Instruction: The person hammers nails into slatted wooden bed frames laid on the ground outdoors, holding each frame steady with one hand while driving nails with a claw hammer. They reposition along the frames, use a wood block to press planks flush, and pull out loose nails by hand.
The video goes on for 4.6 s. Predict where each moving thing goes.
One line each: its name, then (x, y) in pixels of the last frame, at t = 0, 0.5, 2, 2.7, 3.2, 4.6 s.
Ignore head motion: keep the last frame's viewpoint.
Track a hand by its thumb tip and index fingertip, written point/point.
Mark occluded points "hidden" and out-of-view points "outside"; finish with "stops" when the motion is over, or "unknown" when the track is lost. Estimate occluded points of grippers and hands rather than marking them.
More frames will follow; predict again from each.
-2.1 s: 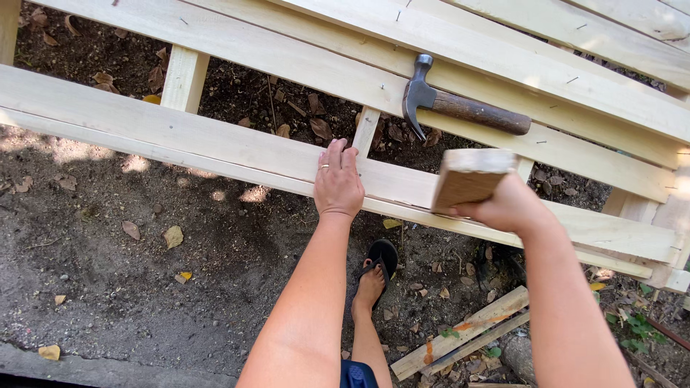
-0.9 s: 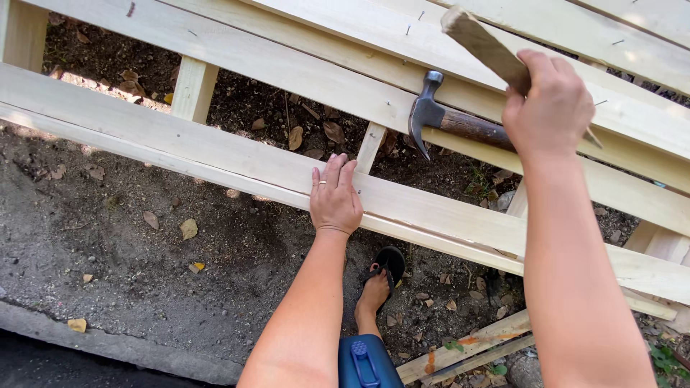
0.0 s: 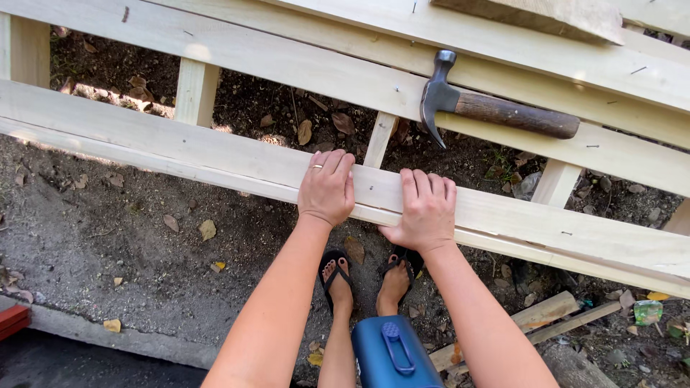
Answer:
claw hammer with wooden handle: (487, 108) (487, 108) (487, 108) (487, 108) (487, 108) outside
long pale wooden slat: (345, 181) (374, 192) (455, 215) (517, 221) (485, 208) (496, 219)
left hand: (351, 175)/(353, 159) (421, 205)/(429, 179) (514, 231)/(518, 199) (590, 235)/(589, 207) (593, 214)/(583, 190) (619, 256)/(630, 225)
right hand: (383, 221)/(405, 171) (381, 213)/(404, 169) (598, 209)/(591, 223) (685, 225)/outside (650, 214)/(688, 189) outside

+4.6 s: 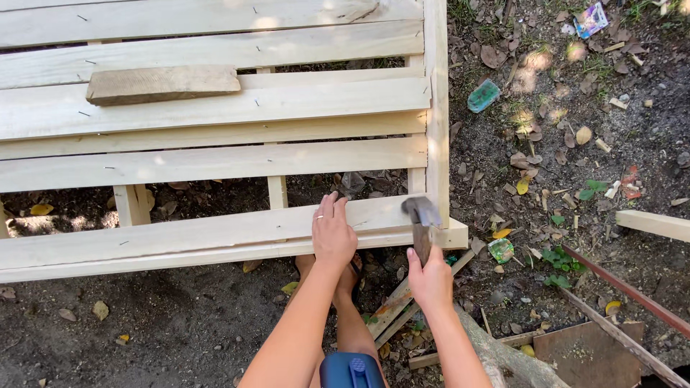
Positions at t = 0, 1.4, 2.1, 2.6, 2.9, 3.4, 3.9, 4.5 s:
claw hammer with wooden handle: (422, 235) (433, 121) (417, 186) (431, 188) (417, 209) (383, 261) (400, 245) (398, 253)
long pale wooden slat: (216, 232) (222, 233) (223, 235) (218, 236) (209, 234) (214, 231) (227, 232) (238, 233)
left hand: (345, 223)/(344, 197) (367, 208)/(358, 209) (366, 212)/(357, 208) (363, 211)/(356, 209) (354, 217)/(346, 201) (334, 215)/(326, 185) (333, 221)/(331, 199) (358, 218)/(349, 197)
right hand: (414, 247)/(428, 245) (426, 140)/(441, 153) (410, 186)/(424, 195) (426, 195)/(440, 207) (410, 224)/(426, 234) (366, 272)/(375, 267) (385, 257)/(397, 258) (383, 251)/(394, 255)

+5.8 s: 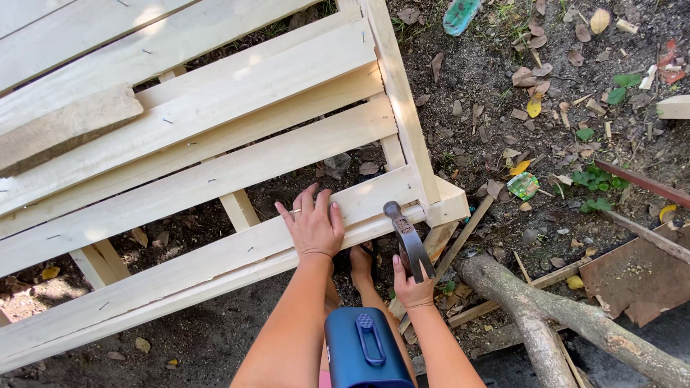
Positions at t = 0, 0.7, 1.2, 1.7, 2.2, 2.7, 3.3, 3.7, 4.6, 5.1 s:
claw hammer with wooden handle: (411, 248) (409, 247) (411, 242) (461, 141) (468, 148) (466, 151) (465, 150) (465, 151) (461, 148) (458, 151)
left hand: (335, 203)/(328, 188) (333, 203)/(329, 189) (333, 202)/(329, 191) (334, 201)/(330, 191) (358, 181)/(351, 181) (377, 168)/(367, 197) (376, 172)/(365, 201) (380, 165)/(372, 191) (386, 159)/(379, 178) (392, 165)/(384, 191)
right hand: (391, 246)/(398, 238) (389, 245)/(399, 232) (396, 255)/(405, 244) (446, 144)/(473, 144) (451, 149)/(480, 150) (450, 149)/(481, 149) (449, 150)/(480, 149) (449, 150)/(479, 150) (447, 145)/(477, 144) (443, 151)/(475, 149)

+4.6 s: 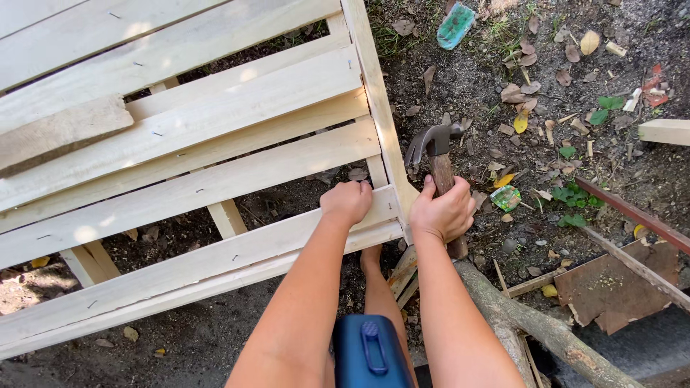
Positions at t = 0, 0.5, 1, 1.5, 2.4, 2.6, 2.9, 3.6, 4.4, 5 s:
claw hammer with wooden handle: (442, 172) (439, 175) (447, 167) (449, 170) (444, 169) (448, 171) (545, 232) (463, 275) (435, 286) (488, 268)
long pale wooden slat: (203, 262) (189, 271) (190, 272) (212, 261) (215, 265) (213, 265) (209, 269) (216, 278) stops
left hand: (371, 176)/(365, 193) (376, 183)/(368, 205) (390, 186)/(382, 205) (392, 182)/(384, 201) (385, 191)/(376, 205) (385, 190)/(374, 202) (387, 190)/(375, 204) (382, 197)/(370, 208) stops
right hand: (428, 168)/(457, 169) (425, 174)/(455, 175) (435, 162)/(464, 163) (436, 165)/(466, 164) (432, 167)/(457, 167) (437, 173)/(455, 175) (535, 241)/(521, 237) (457, 281)/(449, 283) (436, 292)/(432, 300) (486, 277)/(480, 280)

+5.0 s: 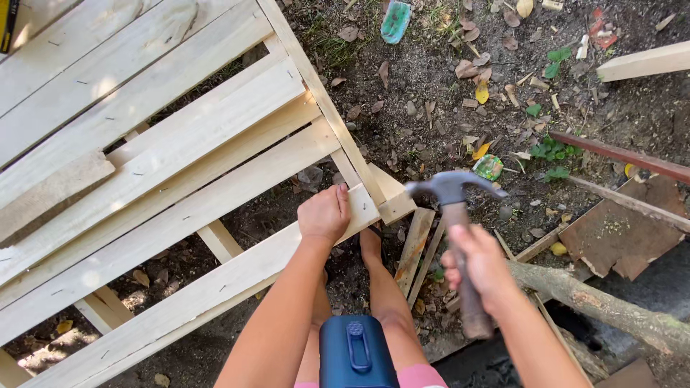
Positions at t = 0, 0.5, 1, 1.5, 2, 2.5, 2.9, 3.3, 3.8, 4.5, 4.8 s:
claw hammer with wooden handle: (457, 224) (495, 224) (461, 237) (445, 234) (481, 221) (449, 245) (498, 232) (536, 233) (468, 243) (451, 238) (420, 226)
long pale wooden slat: (205, 292) (200, 295) (200, 293) (213, 282) (201, 292) (204, 297) (202, 299) (200, 304) (203, 302) (229, 276) (213, 280)
left hand: (344, 184)/(342, 198) (342, 186)/(340, 197) (343, 185)/(342, 193) (343, 187)/(338, 198) (338, 189)/(335, 204) (332, 193)/(330, 209) (335, 193)/(333, 209) (335, 193)/(333, 209) (336, 194)/(334, 210) (339, 188)/(336, 199) (336, 189)/(332, 202)
right hand: (456, 233)/(453, 238) (493, 227)/(492, 236) (457, 244)/(453, 252) (427, 247)/(436, 240) (473, 221)/(462, 230) (449, 247)/(434, 261) (495, 228)/(479, 240) (541, 224)/(518, 233) (467, 239)/(459, 251) (439, 249)/(441, 246) (404, 237)/(413, 240)

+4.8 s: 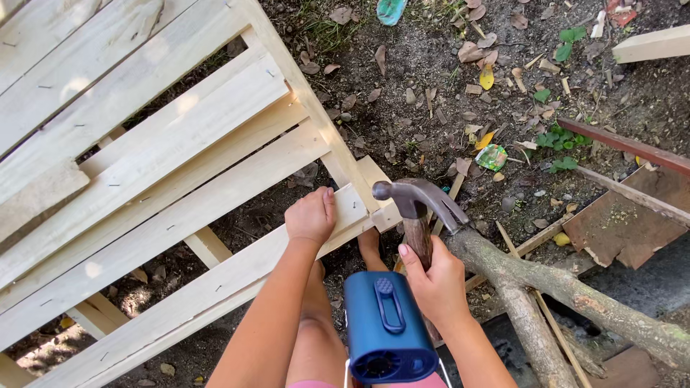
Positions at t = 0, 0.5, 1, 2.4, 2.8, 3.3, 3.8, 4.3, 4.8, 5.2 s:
claw hammer with wooden handle: (418, 235) (303, 114) (292, 94) (253, 41) (280, 44) (359, 177) (406, 248) (364, 225) (296, 84) (272, 85)
long pale wooden slat: (203, 291) (187, 295) (192, 288) (195, 285) (193, 285) (190, 288) (197, 284) (200, 280) (205, 278) (204, 276)
left hand: (330, 190)/(327, 204) (298, 199)/(302, 216) (301, 192)/(309, 212) (299, 191)/(308, 207) (301, 193)/(309, 208) (290, 187)/(296, 196) (291, 200)/(292, 203) (293, 197)/(294, 204) stops
right hand: (401, 247)/(411, 248) (304, 142)/(332, 141) (287, 108)/(315, 114) (256, 86)/(290, 86) (279, 74)/(305, 77) (350, 208)/(358, 187) (369, 262)/(375, 240) (366, 247)/(374, 237) (296, 99)/(313, 96) (275, 97)/(293, 95)

